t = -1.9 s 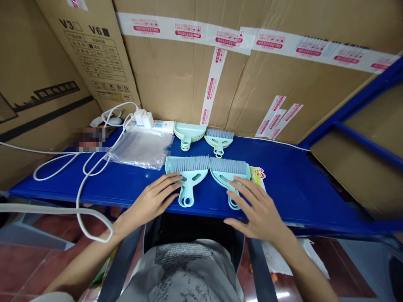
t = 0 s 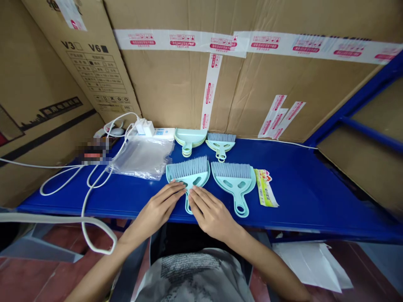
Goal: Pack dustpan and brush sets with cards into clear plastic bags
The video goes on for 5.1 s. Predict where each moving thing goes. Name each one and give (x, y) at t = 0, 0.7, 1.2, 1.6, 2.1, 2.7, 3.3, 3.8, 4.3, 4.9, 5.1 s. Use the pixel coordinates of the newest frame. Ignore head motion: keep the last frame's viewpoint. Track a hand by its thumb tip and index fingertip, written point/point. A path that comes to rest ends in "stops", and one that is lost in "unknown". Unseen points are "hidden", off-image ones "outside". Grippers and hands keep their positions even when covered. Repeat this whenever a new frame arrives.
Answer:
left hand: (179, 200)/(191, 190) (179, 200)/(191, 190) (176, 197)/(185, 190) (182, 195)/(192, 189) (184, 193)/(191, 192) (182, 191)/(189, 189) (206, 150)/(209, 152) (190, 209)/(210, 173) (191, 209)/(196, 200) (188, 223)/(184, 221) (194, 212)/(198, 210)
right hand: (194, 205)/(189, 198) (195, 204)/(188, 197) (187, 211)/(187, 195) (194, 202)/(189, 198) (193, 202)/(190, 201) (199, 212)/(195, 206) (262, 180)/(260, 168) (248, 174)/(245, 162) (245, 224)/(246, 215) (238, 224)/(252, 218) (238, 212)/(237, 203)

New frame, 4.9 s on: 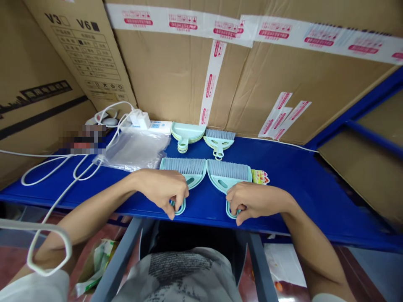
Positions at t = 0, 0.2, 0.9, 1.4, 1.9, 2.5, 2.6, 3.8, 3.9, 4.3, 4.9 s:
yellow-green printed card: (260, 178) (260, 178) (263, 190) (263, 190) (263, 178) (242, 157) (232, 165) (230, 169) stops
left hand: (178, 223)/(173, 221) (184, 212)/(189, 210) (177, 210)/(210, 164) (177, 207)/(209, 166) (173, 217)/(173, 208) (201, 167)/(182, 174) (200, 161)/(182, 168) (200, 166)/(186, 169) (200, 166)/(187, 170) (201, 167)/(189, 170) (211, 186)/(218, 176)
right hand: (231, 226)/(246, 221) (232, 215)/(232, 204) (255, 175)/(261, 170) (256, 176)/(260, 172) (269, 162)/(271, 160) (252, 157)/(251, 153) (245, 163)/(245, 158) (243, 168)/(240, 164) (242, 169)/(238, 165) (237, 173)/(233, 168) (243, 175)/(239, 166)

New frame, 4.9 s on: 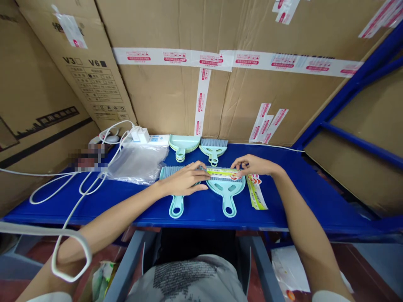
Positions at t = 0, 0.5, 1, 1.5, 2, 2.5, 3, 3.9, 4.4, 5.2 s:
yellow-green printed card: (256, 192) (256, 190) (218, 154) (205, 168) (181, 173) stops
left hand: (207, 190)/(214, 180) (204, 180)/(210, 175) (190, 150)/(198, 151) (197, 164)/(201, 164) (178, 171)/(181, 168) (181, 177)/(188, 173) (183, 166)/(186, 164) (180, 155)/(181, 157) (183, 157)/(183, 159) (183, 157)/(183, 160)
right hand: (236, 177)/(232, 171) (251, 179)/(254, 176) (232, 159)/(233, 151) (213, 172)/(215, 167) (219, 163)/(220, 164) (219, 164)/(220, 165) (219, 163)/(220, 164) (237, 203)/(219, 158) (237, 204)/(221, 158) (229, 220)/(228, 221)

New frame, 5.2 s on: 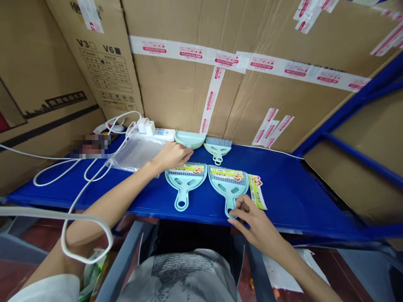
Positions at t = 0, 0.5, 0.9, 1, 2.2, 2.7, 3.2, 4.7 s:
mint dustpan and brush set: (229, 185) (240, 185) (215, 151) (204, 150) (203, 163) (220, 143) (222, 141) (196, 178)
yellow-green printed card: (227, 174) (237, 174) (214, 140) (203, 137) (219, 163) (234, 146) (236, 145) (214, 175)
clear plastic bag: (139, 154) (139, 154) (139, 154) (139, 154) (139, 154) hidden hidden (181, 201)
left hand: (188, 153)/(188, 156) (193, 152)/(193, 155) (202, 147)/(206, 162) (203, 151)/(200, 154) (189, 164)/(196, 162) unknown
right hand: (231, 217)/(229, 218) (249, 228)/(243, 224) (211, 176)/(208, 179) (192, 171)/(191, 173) (219, 171)/(209, 151) (233, 153)/(230, 135) (236, 152)/(232, 134) (215, 184)/(201, 161)

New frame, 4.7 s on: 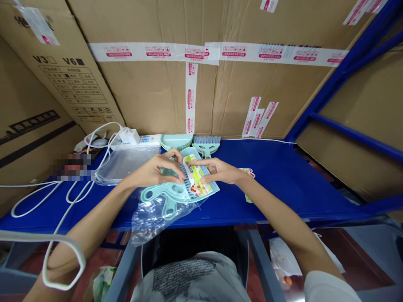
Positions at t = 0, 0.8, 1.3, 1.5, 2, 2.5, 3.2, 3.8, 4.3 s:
mint dustpan and brush set: (181, 181) (187, 151) (192, 148) (191, 149) (194, 150) (195, 152) (187, 150) (189, 152) (190, 153)
yellow-green printed card: (196, 176) (202, 155) (206, 151) (205, 152) (207, 150) (208, 154) (204, 152) stops
clear plastic bag: (161, 210) (170, 150) (178, 148) (179, 149) (183, 151) (191, 154) (194, 153) stops
left hand: (183, 184)/(186, 180) (168, 146)/(171, 138) (170, 144)/(172, 144) (169, 144)/(171, 146) (171, 145)/(174, 147) (171, 149)/(173, 149) (164, 145)/(164, 146) stops
right hand: (201, 184)/(186, 163) (204, 164)/(199, 139) (205, 159)/(203, 135) (204, 159)/(202, 136) (201, 164)/(202, 135) (214, 143)/(207, 138) (218, 143)/(224, 132) (211, 149)/(214, 145) (208, 155)/(204, 147)

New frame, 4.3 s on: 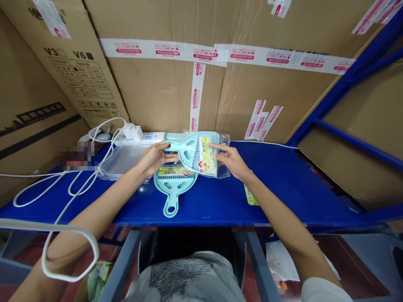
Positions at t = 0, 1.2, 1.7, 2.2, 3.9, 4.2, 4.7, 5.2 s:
mint dustpan and brush set: (194, 152) (241, 132) (239, 147) stops
yellow-green printed card: (207, 155) (252, 132) (238, 141) stops
clear plastic bag: (200, 154) (245, 133) (239, 146) stops
left hand: (171, 145)/(170, 145) (174, 141)/(182, 144) (174, 141)/(180, 147) (177, 144)/(183, 150) unknown
right hand: (211, 156)/(208, 147) (250, 133)/(250, 125) (239, 139)/(236, 137) (232, 145)/(230, 138) (213, 164)/(208, 158) (209, 166)/(207, 161) (205, 159)/(204, 153) (187, 194)/(180, 155)

